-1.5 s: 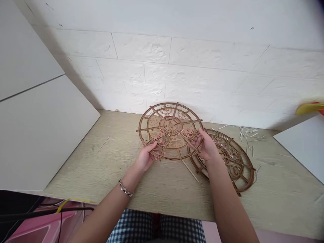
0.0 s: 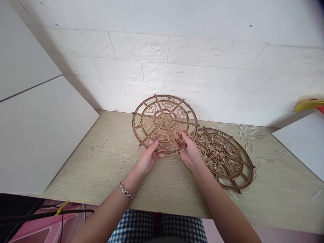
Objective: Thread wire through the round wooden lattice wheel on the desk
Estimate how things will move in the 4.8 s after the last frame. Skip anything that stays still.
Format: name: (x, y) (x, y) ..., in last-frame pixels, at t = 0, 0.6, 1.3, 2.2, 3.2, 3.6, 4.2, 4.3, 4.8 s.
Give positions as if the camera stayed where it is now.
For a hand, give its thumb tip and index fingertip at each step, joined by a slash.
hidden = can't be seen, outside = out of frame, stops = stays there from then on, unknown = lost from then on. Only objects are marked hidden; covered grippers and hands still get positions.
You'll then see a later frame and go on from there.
round brown lattice wheel: (165, 122) (167, 121) (171, 119) (160, 127) stops
left hand: (160, 142)/(162, 136) (159, 143)/(162, 138) (123, 133)/(117, 128) (151, 120)/(152, 126) (135, 121)/(140, 127) (133, 123)/(139, 128) (144, 128)/(148, 133) (148, 128)/(150, 133) (158, 130)/(158, 127)
right hand: (181, 133)/(180, 130) (183, 132)/(182, 130) (188, 130)/(186, 128) (178, 135)/(176, 132) stops

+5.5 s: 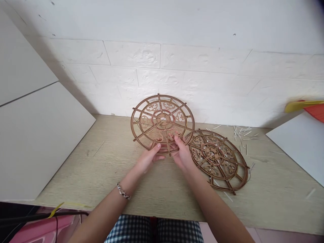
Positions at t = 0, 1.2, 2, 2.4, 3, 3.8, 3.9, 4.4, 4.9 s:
round brown lattice wheel: (163, 122) (159, 123) (158, 122) (156, 120) (152, 119) (152, 122) (155, 123) (166, 129) (166, 127)
left hand: (160, 143)/(164, 141) (157, 143)/(157, 141) (157, 142)/(157, 141) (156, 142)/(155, 139) (154, 141)/(153, 139) (152, 141)/(152, 139) (153, 141)/(153, 140) (154, 145)/(155, 144) (136, 140)/(154, 138)
right hand: (174, 136)/(175, 132) (163, 144)/(163, 146) (162, 146)/(161, 147) (163, 145)/(161, 146) (160, 149)/(161, 153) (181, 137)/(177, 133) (191, 131)/(189, 126) (199, 128)/(187, 130) (194, 129)/(185, 130)

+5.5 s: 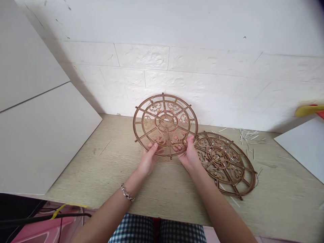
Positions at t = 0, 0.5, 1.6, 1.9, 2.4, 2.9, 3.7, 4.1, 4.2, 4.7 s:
round brown lattice wheel: (167, 124) (164, 125) (164, 125) (164, 123) (156, 123) (158, 123) (158, 122) (163, 123) (168, 124) (176, 131)
left hand: (155, 143)/(159, 138) (158, 141)/(158, 140) (160, 143)/(159, 140) (159, 142)/(158, 139) (154, 139)/(152, 137) (155, 140)/(154, 138) (155, 139)/(153, 138) (156, 140)/(156, 138) (158, 141)/(158, 140) (161, 145)/(162, 144)
right hand: (189, 133)/(181, 132) (197, 139)/(189, 136) (167, 149)/(167, 150) (169, 147)/(166, 147) (165, 151)/(165, 152) (165, 151)/(164, 153) (164, 153)/(168, 145) (201, 130)/(203, 126) (204, 129)/(198, 130) (202, 133)/(194, 132)

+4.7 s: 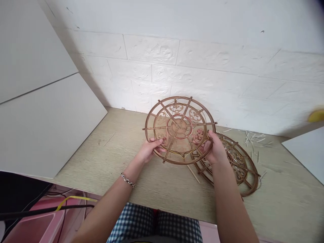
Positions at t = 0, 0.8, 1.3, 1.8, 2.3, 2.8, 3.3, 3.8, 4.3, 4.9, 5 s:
round brown lattice wheel: (180, 128) (178, 118) (169, 121) (168, 119) (170, 120) (168, 119) (158, 116) (160, 117) (159, 117) (172, 123) (174, 124)
left hand: (164, 140)/(165, 140) (149, 149)/(169, 143) (164, 139)/(166, 138) (163, 137)/(165, 137) (165, 139)/(167, 138) (165, 140)/(165, 138) (160, 136)/(160, 133) (161, 136)/(161, 134) (161, 136)/(161, 134) (162, 139)/(165, 137) (163, 141)/(165, 139)
right hand: (206, 131)/(198, 131) (203, 129)/(194, 129) (189, 134)/(183, 132) (173, 143)/(172, 143) (173, 144)/(172, 146) (173, 142)/(172, 143) (171, 145)/(170, 145) (170, 145)/(170, 148) (169, 144)/(170, 148) (211, 128)/(199, 129) (211, 128)/(199, 130)

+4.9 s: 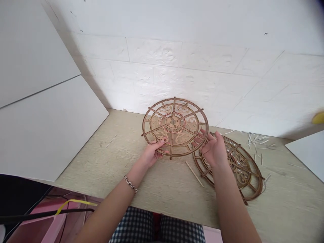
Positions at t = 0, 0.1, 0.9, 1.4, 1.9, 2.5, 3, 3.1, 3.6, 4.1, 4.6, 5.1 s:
round brown lattice wheel: (174, 125) (177, 126) (180, 122) (172, 124) (168, 120) (172, 123) (171, 123) (172, 122) (167, 120) (164, 119) (168, 121) (183, 129)
left hand: (165, 141)/(167, 139) (166, 142)/(168, 141) (148, 137)/(165, 133) (167, 140)/(167, 137) (165, 139)/(164, 135) (168, 143)/(166, 137) (168, 143)/(166, 137) (168, 143)/(166, 138) (165, 141)/(162, 135) (165, 140)/(161, 135) (164, 140)/(161, 136) (170, 148)/(167, 144)
right hand: (215, 130)/(202, 130) (214, 130)/(202, 132) (201, 132)/(198, 133) (192, 136)/(188, 136) (175, 145)/(175, 145) (176, 145)/(175, 147) (176, 144)/(175, 146) (175, 144)/(174, 146) (175, 148)/(174, 151) (173, 149)/(174, 151) (198, 137)/(201, 127) (211, 132)/(206, 137)

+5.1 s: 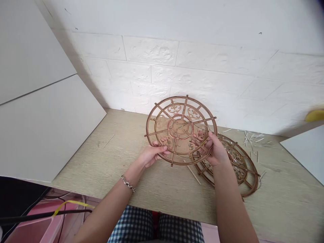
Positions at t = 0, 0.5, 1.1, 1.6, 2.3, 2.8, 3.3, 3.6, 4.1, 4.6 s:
round brown lattice wheel: (181, 128) (178, 124) (169, 122) (165, 119) (169, 122) (161, 118) (161, 119) (162, 120) (174, 127) (181, 124)
left hand: (167, 147)/(165, 143) (148, 137)/(164, 137) (164, 140)/(164, 136) (163, 138)/(161, 135) (165, 141)/(164, 137) (159, 137)/(158, 133) (161, 137)/(159, 133) (159, 137)/(158, 133) (160, 140)/(161, 137) (147, 133)/(161, 135)
right hand: (207, 130)/(203, 135) (200, 132)/(195, 130) (186, 137)/(181, 134) (177, 141)/(176, 141) (176, 143)/(175, 146) (175, 144)/(175, 146) (175, 145)/(175, 149) (177, 144)/(184, 143) (205, 131)/(197, 133) (210, 130)/(200, 132)

